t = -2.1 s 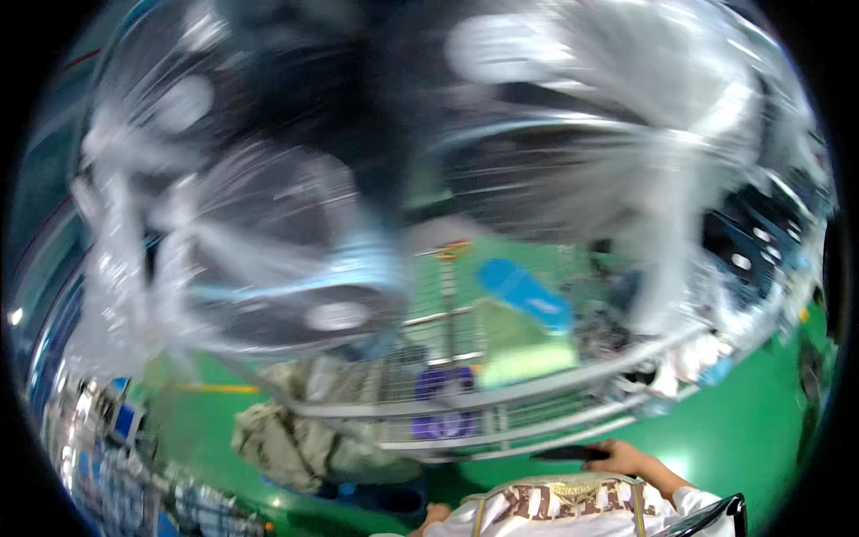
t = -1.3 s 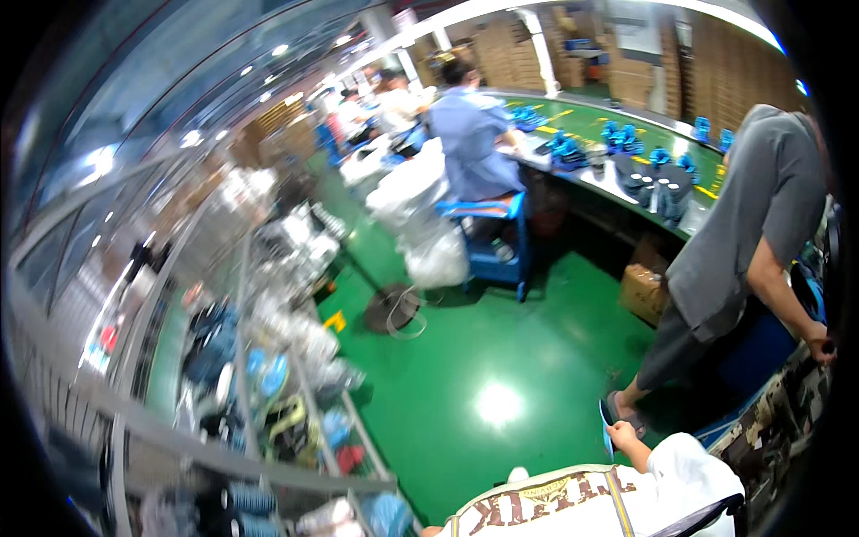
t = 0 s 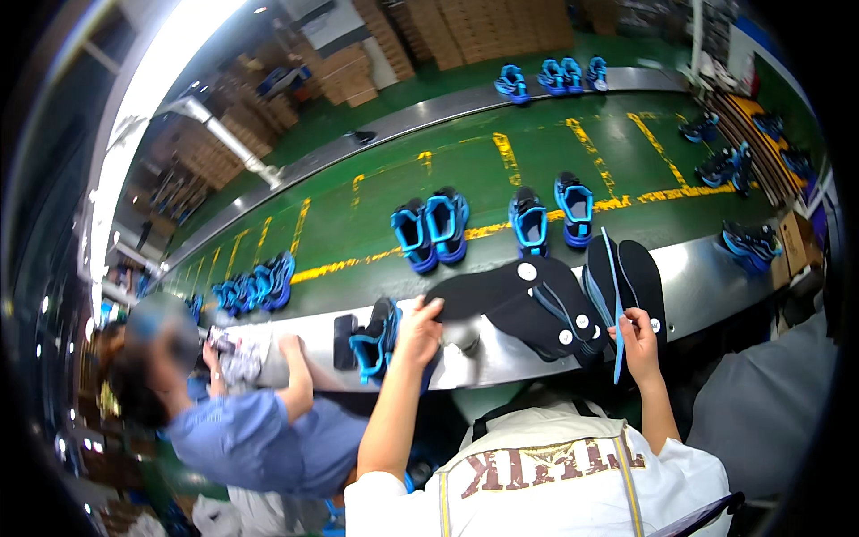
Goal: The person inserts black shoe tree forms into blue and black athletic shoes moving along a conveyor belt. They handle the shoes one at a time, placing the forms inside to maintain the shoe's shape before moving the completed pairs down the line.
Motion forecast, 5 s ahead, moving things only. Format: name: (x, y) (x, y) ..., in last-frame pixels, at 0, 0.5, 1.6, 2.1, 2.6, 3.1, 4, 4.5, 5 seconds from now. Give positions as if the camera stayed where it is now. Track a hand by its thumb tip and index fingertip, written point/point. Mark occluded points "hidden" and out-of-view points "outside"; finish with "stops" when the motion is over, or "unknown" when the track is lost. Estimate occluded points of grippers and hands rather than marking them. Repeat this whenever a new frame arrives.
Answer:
black insole with blue underside: (613, 306) (558, 282) (557, 290) (568, 281) (571, 287) (583, 261) hidden hidden hidden
black insole with blue underside: (483, 290) (543, 293) (593, 265) stops
black and blue athletic shoe: (447, 224) (447, 224) (469, 227) (498, 211) (491, 214) (485, 217) hidden hidden hidden
left hand: (436, 303)/(436, 291) (511, 302)/(492, 304) (473, 261)/(465, 240) (503, 255)/(493, 236) (495, 257)/(481, 240) (491, 263)/(474, 247) (513, 248)/(500, 227) (516, 244)/(505, 220) (515, 247)/(504, 220)
right hand: (622, 320)/(622, 316) (563, 296)/(566, 299) (546, 315)/(565, 314) (580, 305)/(592, 301) (684, 210)/(689, 200) (683, 260)/(681, 255) (628, 304)/(630, 301) (624, 304)/(629, 300) (619, 304)/(626, 301)

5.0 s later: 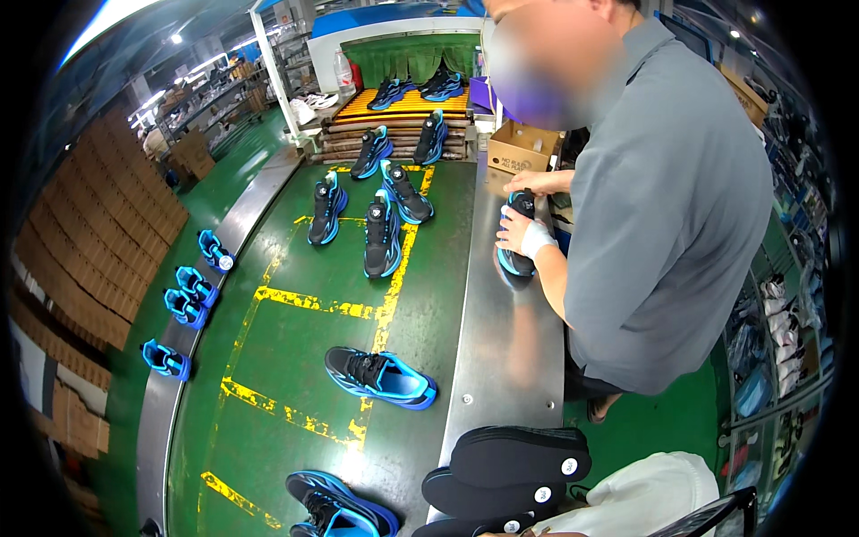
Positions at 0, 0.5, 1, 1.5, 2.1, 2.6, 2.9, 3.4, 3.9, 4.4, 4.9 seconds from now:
black insole with blue underside: hidden hidden (454, 527) (404, 525) outside outside outside outside outside outside outside
right hand: (481, 520)/(481, 506) (481, 532)/(481, 515) outside/(485, 522) (429, 531)/(422, 521) outside outside outside outside/(377, 532) outside/(382, 533) outside outside

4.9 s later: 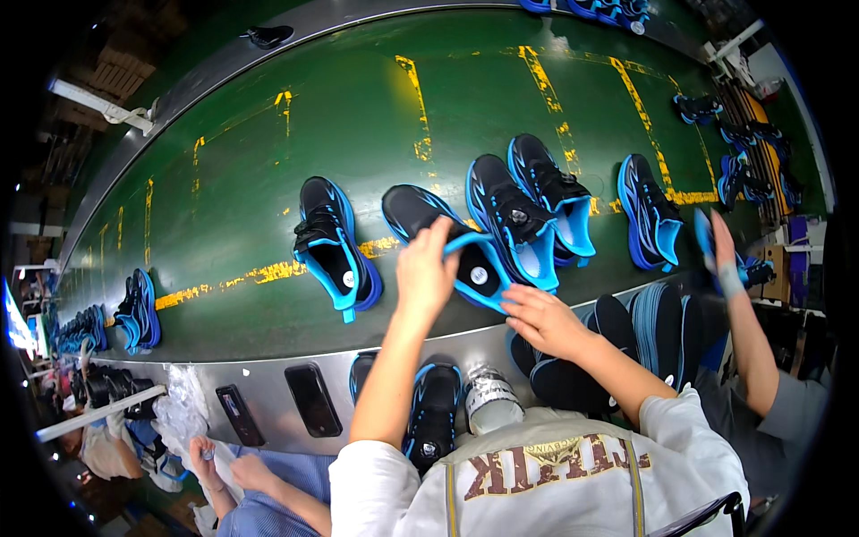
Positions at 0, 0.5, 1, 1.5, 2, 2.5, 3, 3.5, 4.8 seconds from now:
black insole with blue underside: (472, 268) (401, 223) stops
black insole with blue underside: (572, 385) (570, 376) (576, 366) (570, 386) (592, 415) (508, 449) (488, 408) (502, 409) (527, 403)
black and blue athletic shoe: (446, 247) (396, 219) stops
black and blue athletic shoe: (362, 377) (362, 377) (362, 377) (375, 393) (418, 506) stops
black and blue athletic shoe: (434, 413) (434, 413) (438, 411) (428, 381) (439, 394) (468, 404) (471, 384) (480, 389) (497, 391)
left hand: (459, 247)/(447, 223) (351, 263)/(335, 232) (420, 456)/(390, 454) (416, 417)/(408, 425) (440, 419)/(438, 398) (471, 400)/(456, 387) (484, 411)/(477, 394) (491, 404)/(479, 383) (517, 400)/(515, 385)
right hand: (515, 323)/(510, 306) (587, 402)/(586, 362) (595, 360)/(598, 315) (573, 418)/(587, 378) (595, 445)/(615, 425) (528, 464)/(533, 461) (496, 419)/(495, 413) (524, 429)/(524, 422) (537, 441)/(538, 405)

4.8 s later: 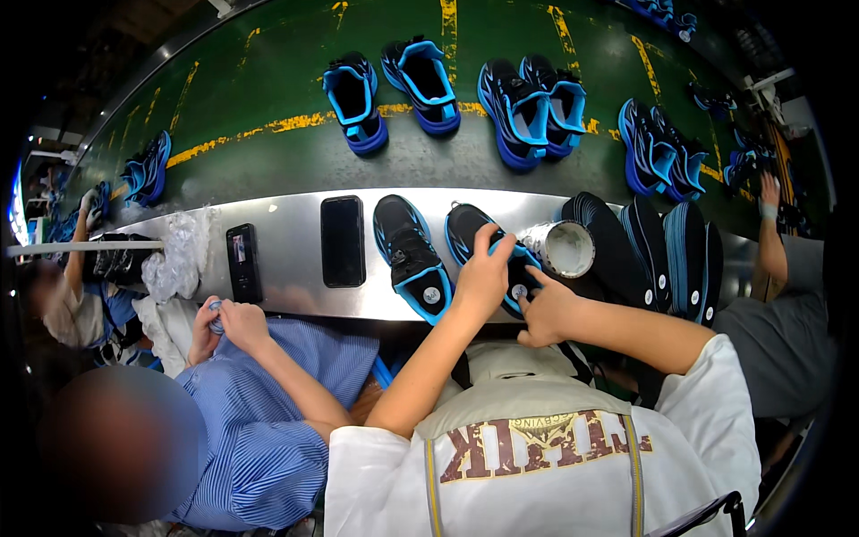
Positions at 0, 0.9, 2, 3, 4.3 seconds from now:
black insole with blue underside: (517, 279) (493, 290) (537, 288) hidden hidden
black and blue athletic shoe: (412, 258) (467, 246) (523, 271) stops
black and blue athletic shoe: (489, 255) (491, 264) (549, 261) stops
black insole with white sticker: hidden (612, 268) (609, 259) (599, 238) (682, 208)
left hand: (509, 258)/(509, 236) (444, 306)/(432, 300) (532, 293)/(502, 270) (675, 269)/(626, 195) (632, 289)/(625, 272)
right hand: (522, 325)/(527, 292) (507, 326)/(508, 310) (634, 303)/(649, 267) (632, 314)/(652, 303) (692, 256)/(708, 235)

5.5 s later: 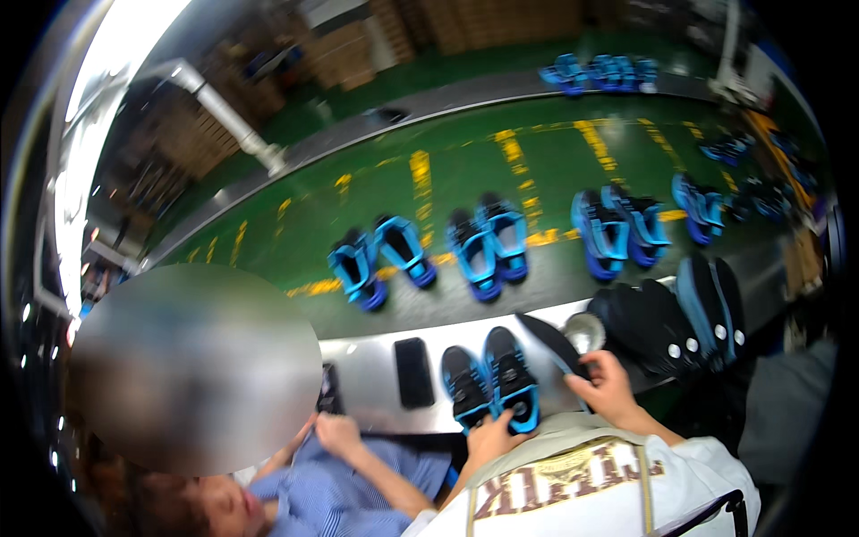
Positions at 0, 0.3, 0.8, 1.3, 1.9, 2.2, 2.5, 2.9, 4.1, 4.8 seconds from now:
black and blue athletic shoe: (467, 389) (436, 407) (404, 372) (457, 312) (611, 310) (625, 317) (635, 321) (665, 319) (528, 68) (528, 68)
black and blue athletic shoe: (511, 379) (465, 389) (460, 366) (561, 294) (653, 307) (662, 308) (671, 308) (700, 306) (565, 71) (565, 71)
black insole with white sticker: (554, 346) (540, 342) (520, 362) (538, 357) (562, 349) stops
left hand: (534, 434)/(513, 414) (443, 417)/(439, 419) (449, 391)/(440, 395) (541, 327)/(530, 344) (687, 337)/(677, 338) (698, 354)/(696, 328) (704, 358)/(707, 343) (638, 362)/(627, 314) (591, 350)/(593, 326) (521, 253)/(510, 247)
right hand: (570, 384)/(583, 362) (546, 375)/(558, 359) (517, 399)/(521, 368) (674, 310)/(690, 258) (691, 346)/(683, 310) (702, 344)/(692, 316) (700, 360)/(693, 325) (717, 332)/(726, 317) (584, 103)/(579, 92) (611, 280)/(618, 255)

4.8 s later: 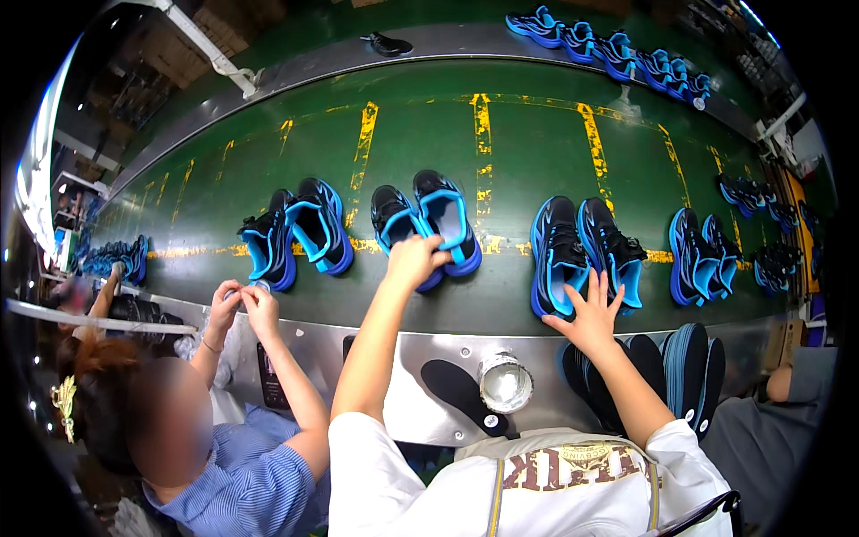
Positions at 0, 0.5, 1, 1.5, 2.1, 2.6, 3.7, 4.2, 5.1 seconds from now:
black and blue athletic shoe: (403, 235) (433, 242) (464, 258) (546, 241) (598, 237) (591, 238) (593, 256) (595, 256) (605, 254)
black and blue athletic shoe: (447, 223) (478, 228) (502, 253) (564, 243) (619, 230) stops
black and blue athletic shoe: (558, 258) (567, 259) (577, 255) (628, 243) (654, 237) stops
black and blue athletic shoe: (612, 252) (609, 247) (616, 238) (662, 242) (681, 247) stops
black insole with blue edge: (595, 383) (595, 383) (595, 383) (595, 383) (605, 386) (603, 385) (590, 272) stops
left hand: (449, 258)/(438, 246) (470, 246)/(451, 244) (500, 280)/(482, 268) (581, 278)/(565, 262) (595, 223)/(579, 199) (583, 195)/(578, 202) (597, 247)/(590, 236) (600, 239)/(595, 241) (607, 249)/(595, 230)
right hand: (548, 319)/(569, 289) (584, 312)/(601, 291) (602, 287)/(612, 270) (647, 278)/(658, 268) (620, 421)/(636, 401) (616, 428)/(632, 397) (604, 287)/(607, 274) (622, 301)/(619, 291) (624, 284)/(623, 260)

